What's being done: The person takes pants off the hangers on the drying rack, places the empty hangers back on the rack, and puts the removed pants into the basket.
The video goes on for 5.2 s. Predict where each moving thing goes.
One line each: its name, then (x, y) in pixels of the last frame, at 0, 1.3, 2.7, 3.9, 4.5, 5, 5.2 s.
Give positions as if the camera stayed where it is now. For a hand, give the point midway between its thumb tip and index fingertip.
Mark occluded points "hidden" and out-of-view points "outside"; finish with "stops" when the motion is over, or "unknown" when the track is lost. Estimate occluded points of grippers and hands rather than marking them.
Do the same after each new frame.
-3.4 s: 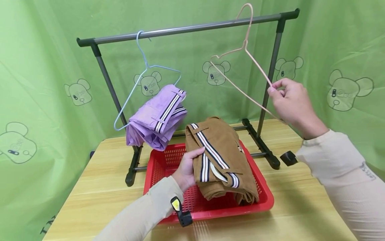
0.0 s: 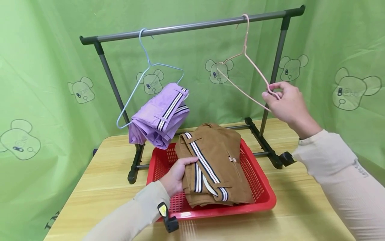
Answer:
brown folded pants: (214, 165) (212, 167) (211, 170) (208, 172) stops
left hand: (211, 160) (205, 163) (197, 173) (195, 174) (192, 175) (186, 171) (185, 170)
right hand: (273, 91) (279, 100) (280, 110) (280, 115) (281, 118) (278, 122) (276, 125)

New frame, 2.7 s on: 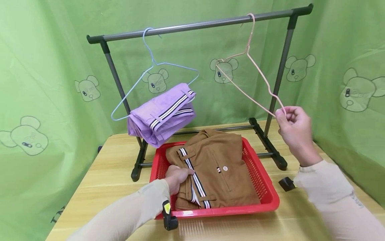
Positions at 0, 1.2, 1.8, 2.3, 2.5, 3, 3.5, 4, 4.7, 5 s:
left hand: (200, 172) (198, 174) (195, 174) (189, 171) (188, 169) (185, 154) (176, 142) (165, 120) (124, 91) (128, 96)
right hand: (286, 111) (286, 115) (286, 118) (283, 123) (281, 126) (278, 130) (278, 133) (272, 141) (265, 147) (262, 149)

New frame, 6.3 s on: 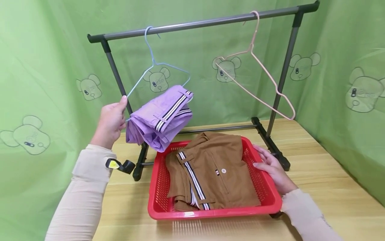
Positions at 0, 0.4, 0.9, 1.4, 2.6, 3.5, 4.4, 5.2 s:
blue wire hanger: (154, 82) (153, 82) (153, 82) (153, 82) (152, 75) (151, 71) (153, 76) (160, 85)
purple folded pants: (159, 118) (158, 120) (157, 119) (158, 119) (159, 113) (159, 110) (160, 117) (164, 124)
left hand: (137, 103) (134, 102) (132, 102) (131, 102) (128, 100) (125, 99) (126, 105) (131, 113)

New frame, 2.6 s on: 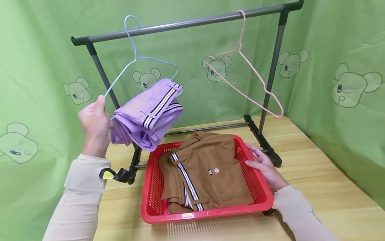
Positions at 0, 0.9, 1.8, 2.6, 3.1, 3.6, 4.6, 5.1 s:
blue wire hanger: (139, 76) (137, 72) (139, 78) (147, 87) (149, 91) (148, 93) (154, 95) (156, 95)
purple folded pants: (147, 115) (147, 112) (148, 119) (153, 126) (154, 129) (152, 131) (156, 133) (159, 133)
left hand: (114, 102) (111, 102) (112, 108) (118, 116) (120, 119) (118, 121) (123, 121) (125, 121)
right hand: (254, 151) (254, 151) (254, 151) (254, 151) (255, 151) (255, 150) (260, 133) (248, 128)

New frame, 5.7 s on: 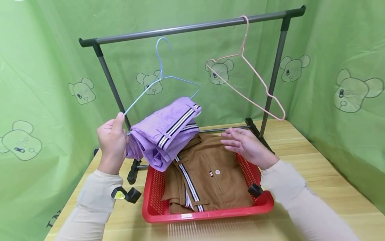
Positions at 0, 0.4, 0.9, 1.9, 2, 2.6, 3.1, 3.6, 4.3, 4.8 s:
blue wire hanger: (162, 96) (163, 95) (164, 93) (168, 93) (169, 93) (171, 96) (174, 99) (174, 100) stops
purple folded pants: (164, 134) (165, 133) (167, 131) (171, 131) (172, 131) (173, 132) (175, 133) (175, 132) (176, 132) (178, 129)
left hand: (132, 122) (133, 121) (134, 120) (140, 123) (140, 122) (143, 125) (145, 126) (146, 127) (148, 128) (151, 129)
right hand: (235, 131) (222, 134) (212, 137) (197, 131) (195, 129) (188, 130) (188, 131) (191, 126) (192, 123) (194, 121)

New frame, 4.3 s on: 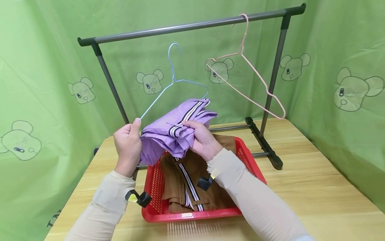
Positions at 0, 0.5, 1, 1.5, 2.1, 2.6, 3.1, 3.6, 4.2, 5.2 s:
blue wire hanger: (174, 99) (176, 99) (176, 99) (174, 98) (172, 98) (172, 99) (171, 99) (168, 101) (165, 101) (161, 102)
purple folded pants: (176, 131) (178, 129) (179, 126) (178, 124) (178, 122) (179, 121) (180, 120) (180, 119) (183, 118) (187, 119)
left hand: (148, 128) (150, 129) (149, 130) (148, 129) (146, 130) (147, 131) (146, 131) (144, 132) (143, 133) (140, 133)
right hand: (192, 122) (194, 120) (195, 119) (193, 118) (193, 115) (195, 114) (197, 112) (198, 111) (203, 110) (209, 107)

